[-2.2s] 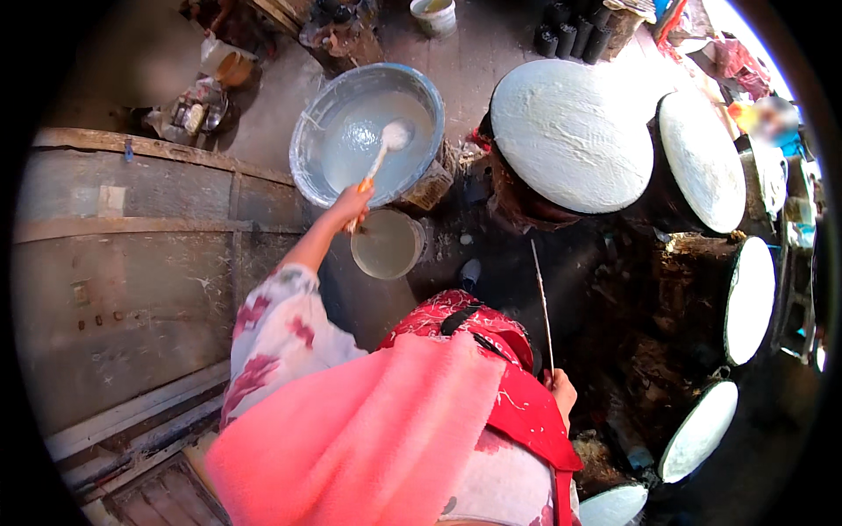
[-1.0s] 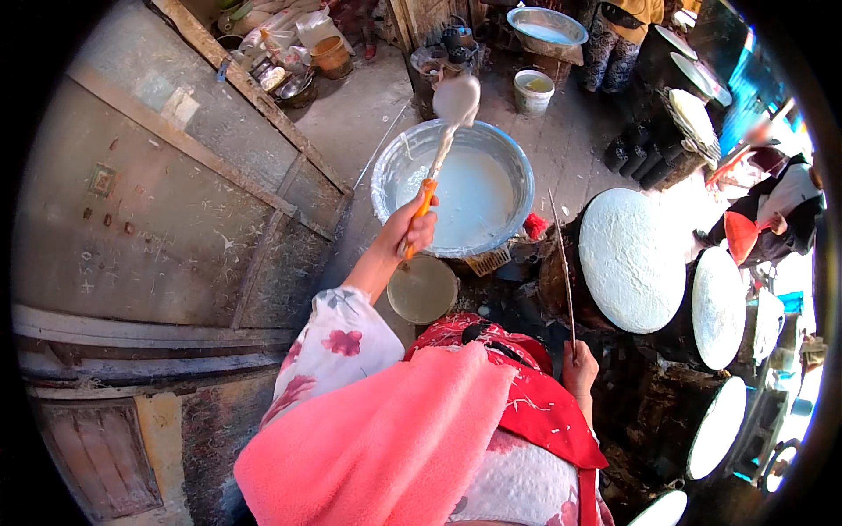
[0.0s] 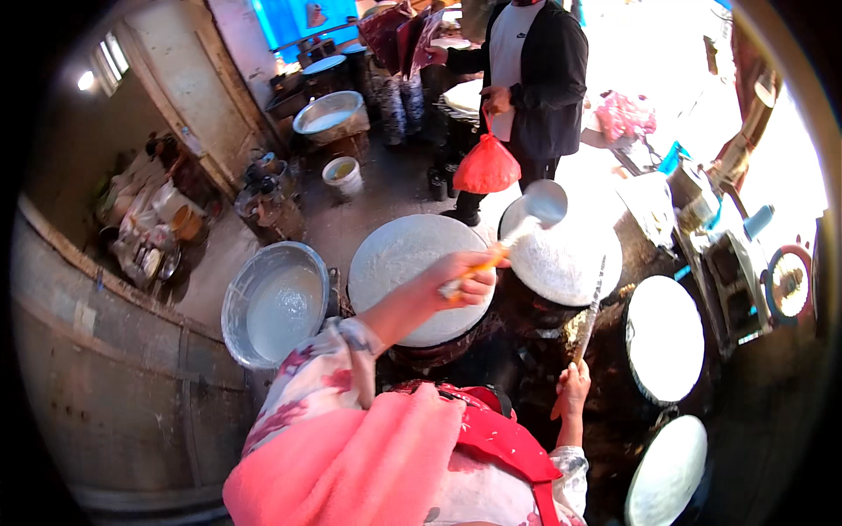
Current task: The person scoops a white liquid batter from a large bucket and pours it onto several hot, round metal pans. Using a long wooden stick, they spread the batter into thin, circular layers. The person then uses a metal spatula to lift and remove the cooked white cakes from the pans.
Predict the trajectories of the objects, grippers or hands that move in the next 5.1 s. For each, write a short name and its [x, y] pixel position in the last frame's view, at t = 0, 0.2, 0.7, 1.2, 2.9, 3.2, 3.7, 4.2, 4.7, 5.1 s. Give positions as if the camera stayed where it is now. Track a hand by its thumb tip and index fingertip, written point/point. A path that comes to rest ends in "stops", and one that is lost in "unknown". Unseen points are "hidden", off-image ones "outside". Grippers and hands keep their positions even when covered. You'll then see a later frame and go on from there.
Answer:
metal ladle with orange handle: [510, 241] [592, 240] [610, 248] [583, 232] [502, 229] [493, 235] [477, 251] [472, 254] [487, 267] [494, 278]
long narrow metal spatula with wooden handle: [587, 331] [617, 313] [611, 309] [600, 275] [558, 237] [548, 239] [578, 232] [571, 227] [565, 269] [567, 287]
left hand: [491, 252]/[503, 264] [583, 246]/[587, 259] [604, 272]/[599, 271] [566, 265]/[567, 240] [491, 274]/[481, 250] [487, 285]/[476, 262] [477, 298]/[466, 281] [476, 297]/[466, 284] [487, 311]/[477, 296] [480, 326]/[475, 299]
right hand: [573, 363]/[570, 357] [605, 344]/[601, 337] [600, 334]/[595, 328] [588, 305]/[591, 302] [576, 281]/[576, 267] [577, 278]/[575, 263] [594, 267]/[592, 255] [595, 259]/[587, 249] [611, 297]/[604, 289] [604, 333]/[600, 321]

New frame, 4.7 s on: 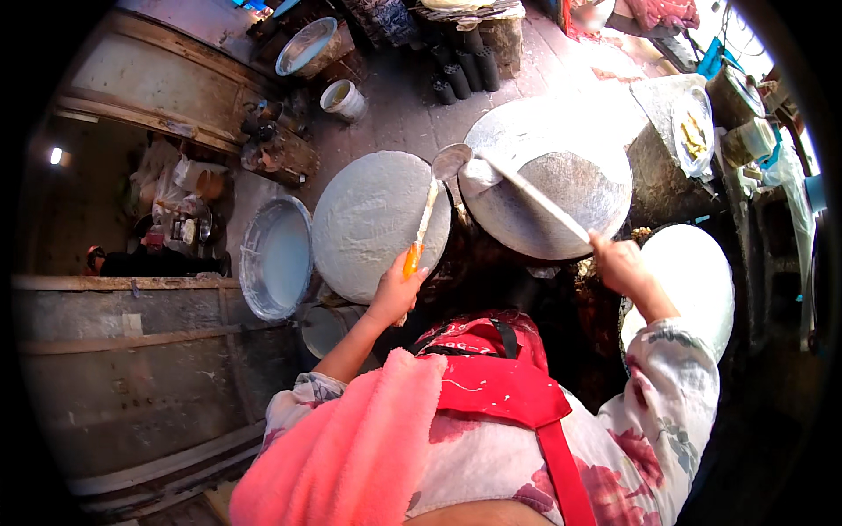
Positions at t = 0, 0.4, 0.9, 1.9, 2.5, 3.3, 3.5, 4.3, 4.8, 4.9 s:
metal ladle with orange handle: [426, 217] [434, 231] [387, 205] [365, 224] [405, 212] [412, 226] [404, 219] [417, 219] stops
long narrow metal spatula with wooden handle: [546, 204] [543, 231] [465, 213] [524, 284] [574, 268] [607, 225] [622, 181] [587, 206] [596, 213] [566, 209]
left hand: [424, 272]/[419, 251] [416, 290]/[411, 258] [373, 269]/[373, 244] [352, 271]/[364, 262] [383, 258]/[393, 253] [390, 268]/[400, 262] [383, 265]/[394, 258] [393, 261]/[405, 256] stops
right hand: [608, 246]/[601, 232] [588, 297]/[586, 278] [470, 267]/[470, 264] [505, 316]/[499, 316] [552, 327]/[545, 329] [599, 279]/[599, 285] [615, 228]/[613, 232] [590, 253]/[591, 254] [598, 272]/[599, 273] [587, 276]/[588, 276]

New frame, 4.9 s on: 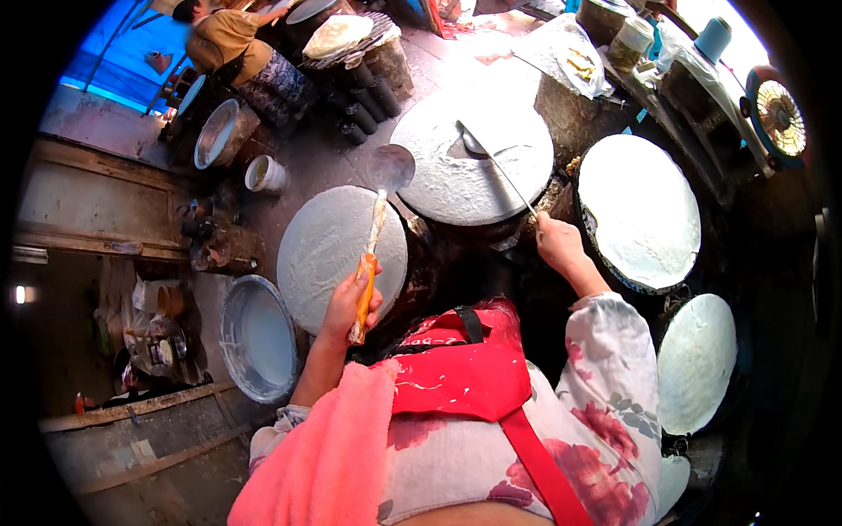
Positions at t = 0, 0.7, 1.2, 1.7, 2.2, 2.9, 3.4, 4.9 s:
metal ladle with orange handle: [375, 231] [376, 234] [383, 223] [391, 201] [384, 205] [340, 201] [315, 223] [428, 152]
long narrow metal spatula with wooden handle: [501, 172] [498, 174] [523, 203] [469, 191] [493, 185] [486, 158] [487, 230] [504, 176]
left hand: [364, 271]/[380, 270] [370, 274]/[381, 273] [383, 257]/[387, 257] [389, 240]/[391, 240] [387, 237]/[388, 238] [334, 240]/[358, 230] [320, 243]/[341, 238] [440, 194]/[430, 182]
right hand: [547, 220]/[548, 221] [551, 212]/[550, 210] [527, 258]/[533, 261] [496, 238]/[500, 241] [489, 238]/[494, 241] [489, 202]/[493, 204] [506, 242]/[512, 239] [510, 205]/[506, 215]

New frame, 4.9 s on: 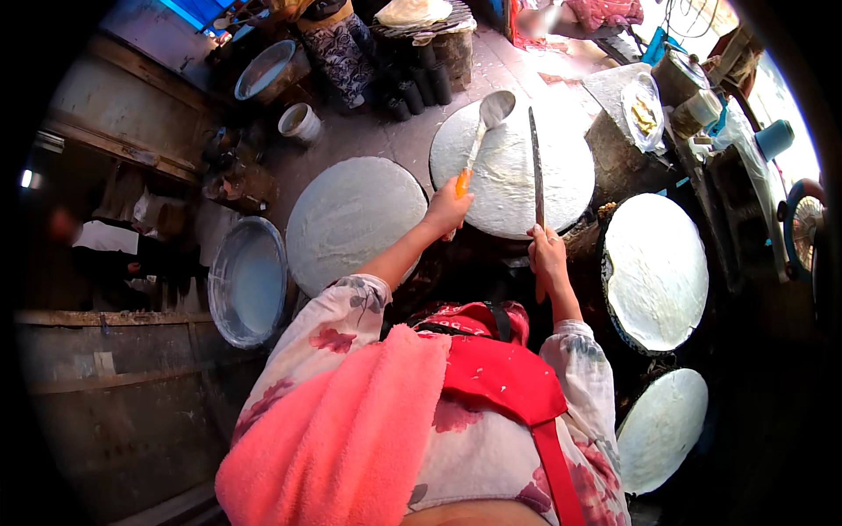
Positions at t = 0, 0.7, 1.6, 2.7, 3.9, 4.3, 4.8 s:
metal ladle with orange handle: [474, 151] [449, 165] [330, 212] [454, 388] [502, 409] [511, 430] [511, 432]
long narrow metal spatula with wooden handle: [538, 197] [491, 195] [450, 207] [620, 521] outside outside outside
thin round white cake: [662, 430] [662, 430] [662, 430] [662, 430] outside outside outside
left hand: [473, 195]/[466, 180] [449, 193]/[459, 193] [324, 238]/[343, 237] [418, 389]/[428, 400] [475, 410]/[476, 413] [488, 421]/[486, 426] [491, 420]/[486, 430]
right hand: [536, 227]/[529, 234] [502, 243]/[494, 252] [487, 243]/[496, 253] [584, 500]/[583, 495] outside outside outside

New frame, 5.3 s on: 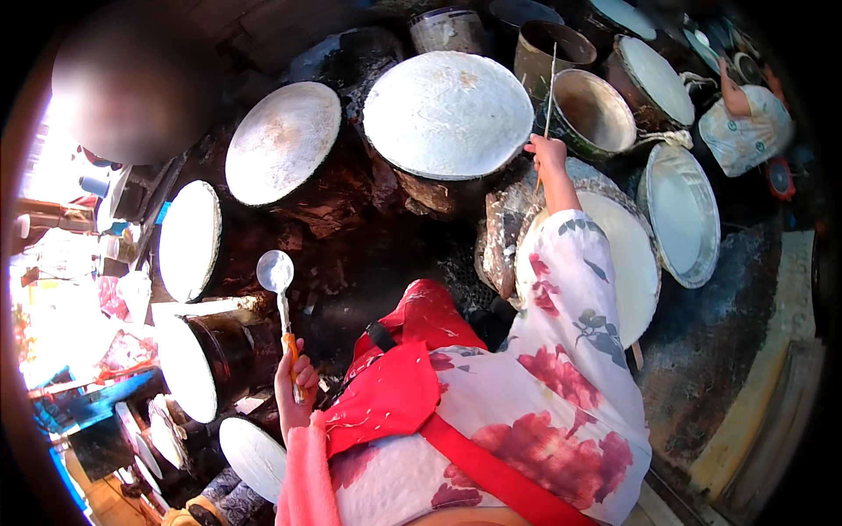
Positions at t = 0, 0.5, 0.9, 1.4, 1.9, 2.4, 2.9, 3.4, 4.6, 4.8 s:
metal ladle with orange handle: [284, 318] [276, 335] [284, 316] [309, 297] [295, 309] [267, 441] outside [387, 511] outside outside
long narrow metal spatula with wooden handle: [549, 112] [533, 63] [685, 53] [543, 147] [481, 209] [345, 324] [361, 389] [382, 391] [356, 426] [363, 410]
thin round white cake: [449, 114] [450, 116] [546, 98] [598, 279] [587, 275] hidden hidden hidden hidden hidden
left hand: [286, 350]/[299, 341] [283, 365]/[293, 354] [289, 345]/[300, 338] [307, 324]/[322, 320] [293, 339]/[310, 331] [306, 456]/[306, 440] outside [405, 510]/[407, 512] outside outside
right hand: [532, 135]/[532, 142] [520, 104]/[526, 110] [652, 73]/[655, 78] [609, 229]/[613, 222] [519, 271]/[532, 270] [390, 311]/[404, 298] [383, 357]/[386, 343] [416, 376]/[423, 363] [373, 402]/[378, 389] [385, 383]/[391, 370]

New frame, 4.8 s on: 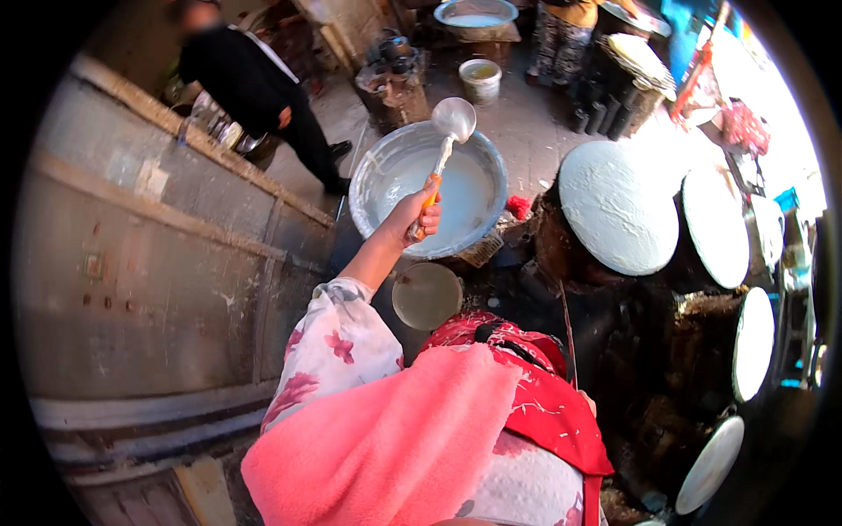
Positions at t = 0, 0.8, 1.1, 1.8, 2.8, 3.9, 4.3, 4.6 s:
metal ladle with orange handle: [441, 162] [779, 351] [774, 381] [728, 488] [733, 459] [744, 422] [746, 412] [746, 403]
long narrow metal spatula with wooden handle: [570, 339] [646, 444] [664, 463] [664, 501] [689, 498] [700, 493] [713, 475] [713, 485]
left hand: [434, 184]/[441, 199] [765, 334]/[765, 359] [764, 381]/[761, 384] [727, 476]/[723, 477] [725, 436]/[733, 445] [731, 409]/[744, 407] [731, 403]/[743, 396] [730, 399]/[742, 391]
right hand: [574, 392]/[573, 401] [617, 454]/[613, 450] [637, 469]/[634, 465] [657, 491]/[658, 489] [682, 479]/[678, 483] [684, 486]/[685, 491] [687, 484]/[691, 486] [688, 491]/[693, 492]

